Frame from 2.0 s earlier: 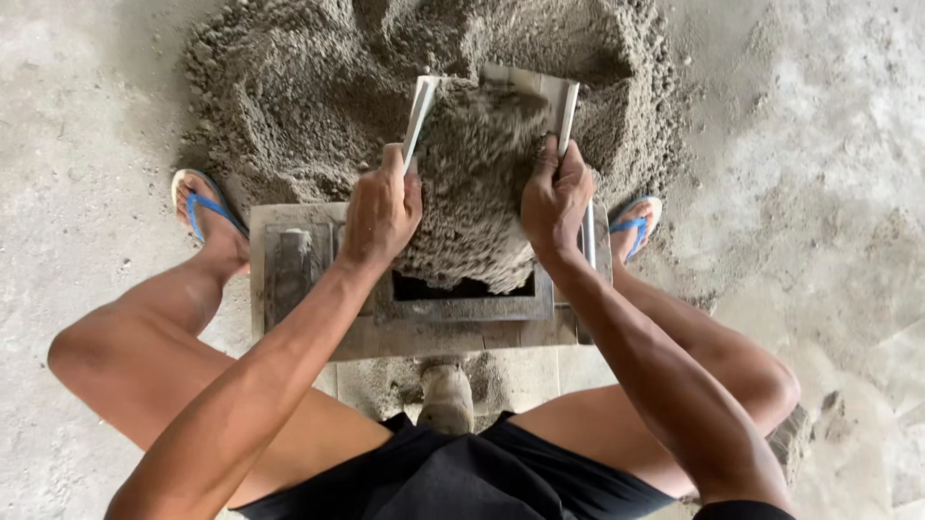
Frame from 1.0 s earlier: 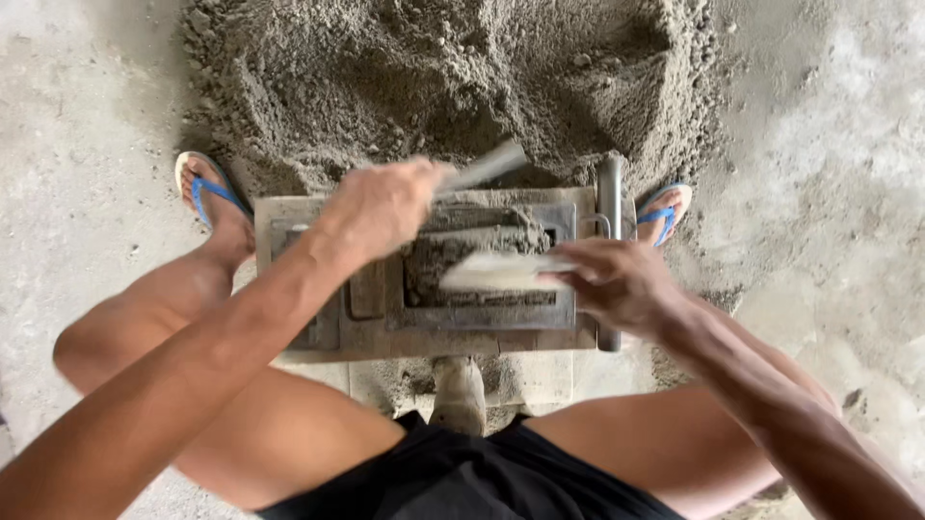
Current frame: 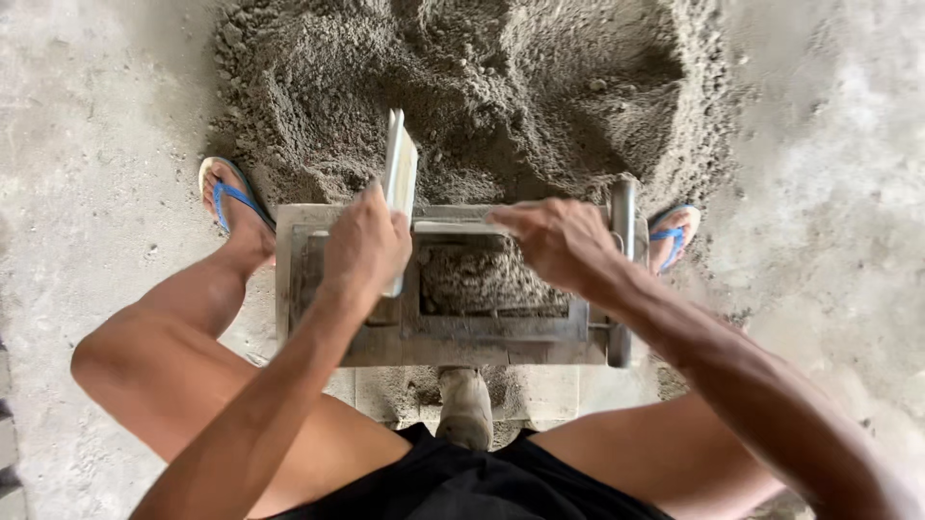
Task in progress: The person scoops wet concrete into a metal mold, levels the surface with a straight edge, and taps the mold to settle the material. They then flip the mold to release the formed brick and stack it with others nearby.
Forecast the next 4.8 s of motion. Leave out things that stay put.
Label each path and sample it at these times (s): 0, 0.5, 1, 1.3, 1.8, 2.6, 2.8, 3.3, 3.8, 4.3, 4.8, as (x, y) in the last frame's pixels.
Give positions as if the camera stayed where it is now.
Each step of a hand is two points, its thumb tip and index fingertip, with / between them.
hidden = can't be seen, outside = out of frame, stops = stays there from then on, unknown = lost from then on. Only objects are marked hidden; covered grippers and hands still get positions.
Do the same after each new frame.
flat metal scraper: (400, 188) (454, 260) (515, 266) (447, 204) (458, 265) (346, 271) (364, 218) (501, 146) (504, 162) stops
flat metal scraper: (470, 227) (539, 256) (507, 310) (563, 251) (542, 250) (654, 324) (638, 237) (554, 119) (565, 148) stops
left hand: (391, 229)/(380, 204) (469, 323)/(449, 287) (476, 273)/(512, 267) (424, 260)/(424, 230) (474, 329)/(453, 292) (335, 309)/(326, 278) (351, 244)/(340, 223) (495, 172)/(484, 153) (502, 172)/(509, 145) (630, 237)/(640, 213) (336, 221)/(343, 196)
right hand: (536, 222)/(486, 220) (561, 312)/(545, 280) (548, 308)/(549, 309) (615, 272)/(595, 272) (555, 304)/(550, 280) (655, 356)/(659, 369) (632, 271)/(632, 295) (549, 145)/(571, 120) (582, 297)/(575, 273) (632, 293)/(620, 297) (380, 225)/(379, 208)

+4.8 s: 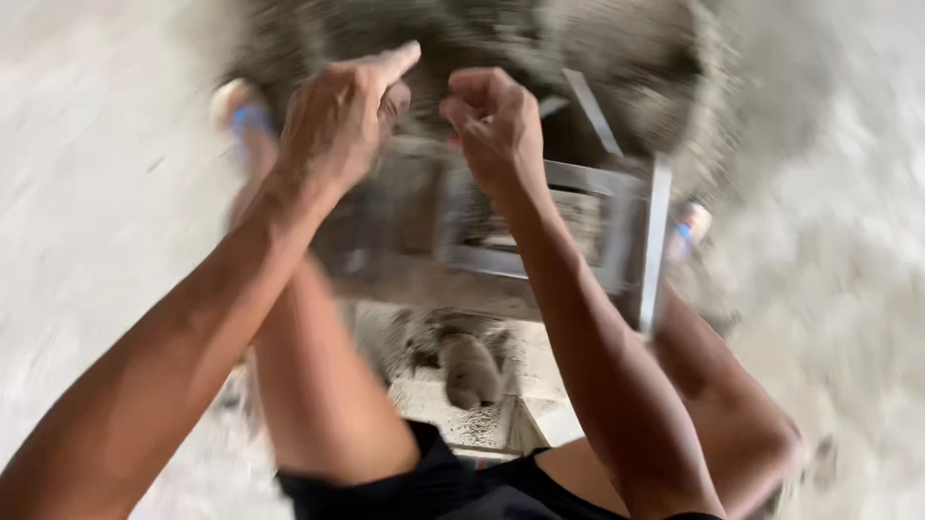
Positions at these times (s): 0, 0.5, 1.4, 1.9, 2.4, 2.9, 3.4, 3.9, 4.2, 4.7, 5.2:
steel pipe: (653, 246) (653, 242) (653, 236) (623, 243) (714, 234) (598, 282) (639, 259) (609, 287) (619, 265) (596, 256) (569, 270)
wooden tamper with block handle: hidden (222, 373) (500, 156) (580, 198) (567, 204) (567, 209) (540, 211) stops
left hand: (406, 94)/(412, 75) (258, 365)/(213, 365) (544, 187)/(525, 123) (621, 245)/(598, 195) (613, 256)/(596, 197) (510, 258)/(520, 162) (489, 255)/(498, 168) (485, 258)/(495, 168) (497, 253)/(500, 164) (490, 262)/(495, 174) (499, 258)/(499, 172)
right hand: (450, 107)/(449, 91) (228, 360)/(223, 348) (668, 206)/(674, 192) (630, 231)/(645, 230) (756, 199)/(720, 201) (609, 248)/(597, 268) (652, 237)/(633, 248) (618, 226)/(590, 260) (625, 228)/(594, 253) (599, 226)/(572, 259) (594, 232)/(569, 261)

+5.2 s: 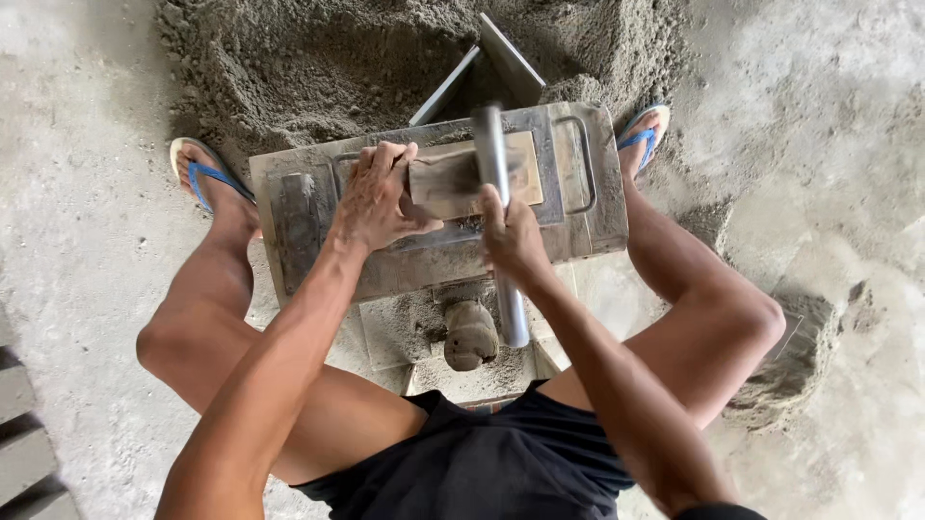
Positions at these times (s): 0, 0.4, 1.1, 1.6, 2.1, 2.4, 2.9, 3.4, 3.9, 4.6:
flat metal scraper: (780, 332) (780, 332) (780, 332) (780, 332) (780, 332) (780, 332) (780, 332) (780, 332) (780, 332) (734, 373)
steel pipe: (502, 227) (494, 236) (593, 223) (578, 177) stops
wooden tamper with block handle: (460, 178) (448, 185) (453, 197) (458, 187) (144, 290) (231, 415) (285, 373) stops
left hand: (440, 236)/(413, 158) (437, 234)/(410, 157) (501, 217)/(489, 155) (499, 203)/(484, 166) (144, 334)/(83, 300) (226, 436)/(169, 435) (229, 208)/(221, 184) (449, 219)/(444, 175) (753, 197)/(749, 163) (783, 338)/(771, 332)
right hand: (499, 188)/(493, 221) (482, 202)/(480, 232) (580, 178)/(582, 218) (543, 183)/(524, 159) (137, 325)/(106, 289) (209, 438)/(184, 416) (317, 262)/(294, 240) (486, 183)/(475, 136) (852, 298)/(868, 280) (740, 395)/(726, 391)

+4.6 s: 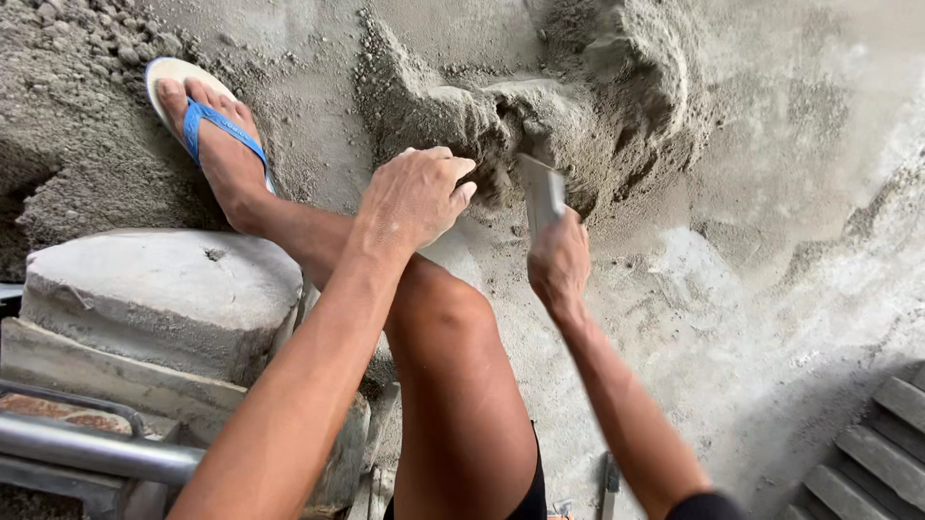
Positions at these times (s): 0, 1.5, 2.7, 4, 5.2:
flat metal scraper: (542, 199) outside outside outside (509, 124)
left hand: (473, 193)/(468, 187) outside outside outside (428, 190)/(430, 144)
right hand: (554, 233)/(547, 233) outside/(73, 517) outside outside (522, 177)/(538, 119)

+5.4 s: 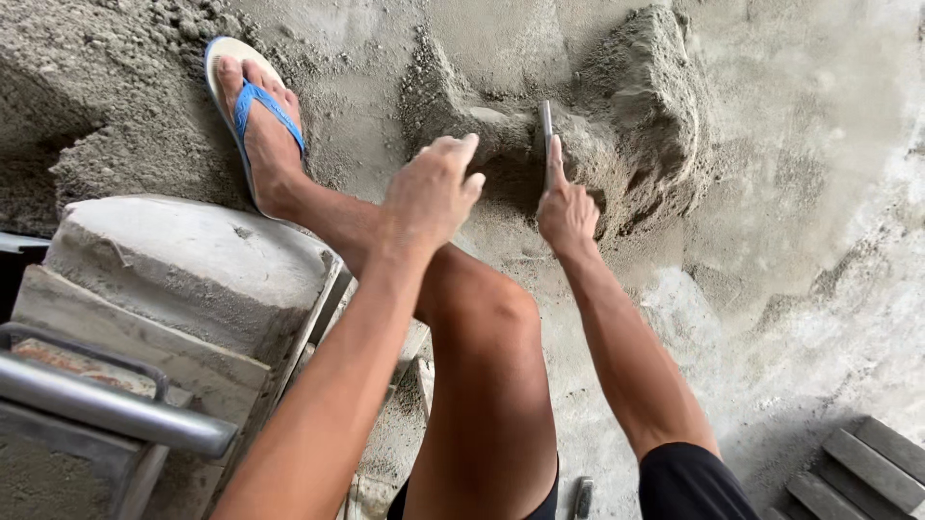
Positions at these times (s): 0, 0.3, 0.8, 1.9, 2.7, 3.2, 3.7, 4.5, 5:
steel pipe: (94, 404) (94, 404) (94, 404) (94, 379) (120, 455) outside outside outside outside
dark press plate with block handle: hidden hidden outside (100, 471) (86, 460) (73, 466) (54, 471) (77, 469) (67, 485)
left hand: (480, 185)/(477, 147) (255, 268)/(252, 237) outside outside outside outside outside outside outside
right hand: (554, 202)/(564, 146) (371, 181)/(389, 188) outside (123, 394)/(162, 363) (29, 482)/(68, 415) outside outside outside outside

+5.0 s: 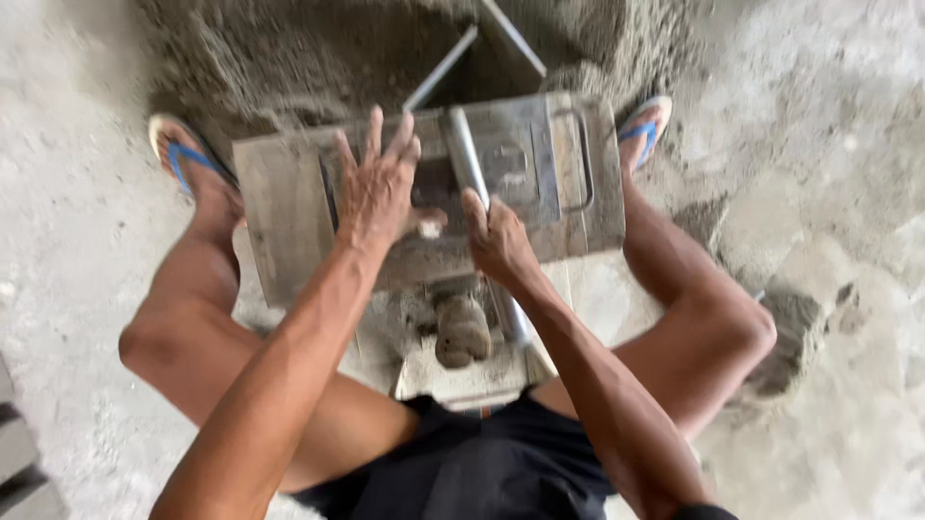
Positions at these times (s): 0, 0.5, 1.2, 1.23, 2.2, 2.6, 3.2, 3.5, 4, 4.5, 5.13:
rectangular metal mold with handles: (460, 169) (456, 177) (468, 244) (470, 249) (481, 344) (478, 341) (465, 304) stops
steel pipe: (487, 225) (608, 179) (594, 168) stops
dark press plate with block handle: (455, 173) (459, 181) (472, 248) (473, 255) (480, 355) (480, 350) (478, 382) (490, 355) (496, 362) (299, 228) (298, 217)
left hand: (439, 217)/(412, 143) (331, 144)/(332, 162) (347, 219)/(347, 239) (347, 238)/(356, 262) (365, 323)/(367, 340) (366, 303)/(368, 322) (381, 301)/(381, 313) (500, 377)/(484, 344) (518, 391)/(508, 344) (326, 228)/(290, 217) (355, 287)/(385, 292)
right hand: (469, 192)/(468, 226) (594, 155)/(607, 176) (553, 165)/(552, 167) (548, 165)/(547, 164) (597, 285)/(584, 300) (586, 273)/(573, 294) (564, 277)/(563, 271) (581, 363)/(572, 339) (561, 385)/(559, 357) (319, 204)/(296, 178) (576, 257)/(560, 249)

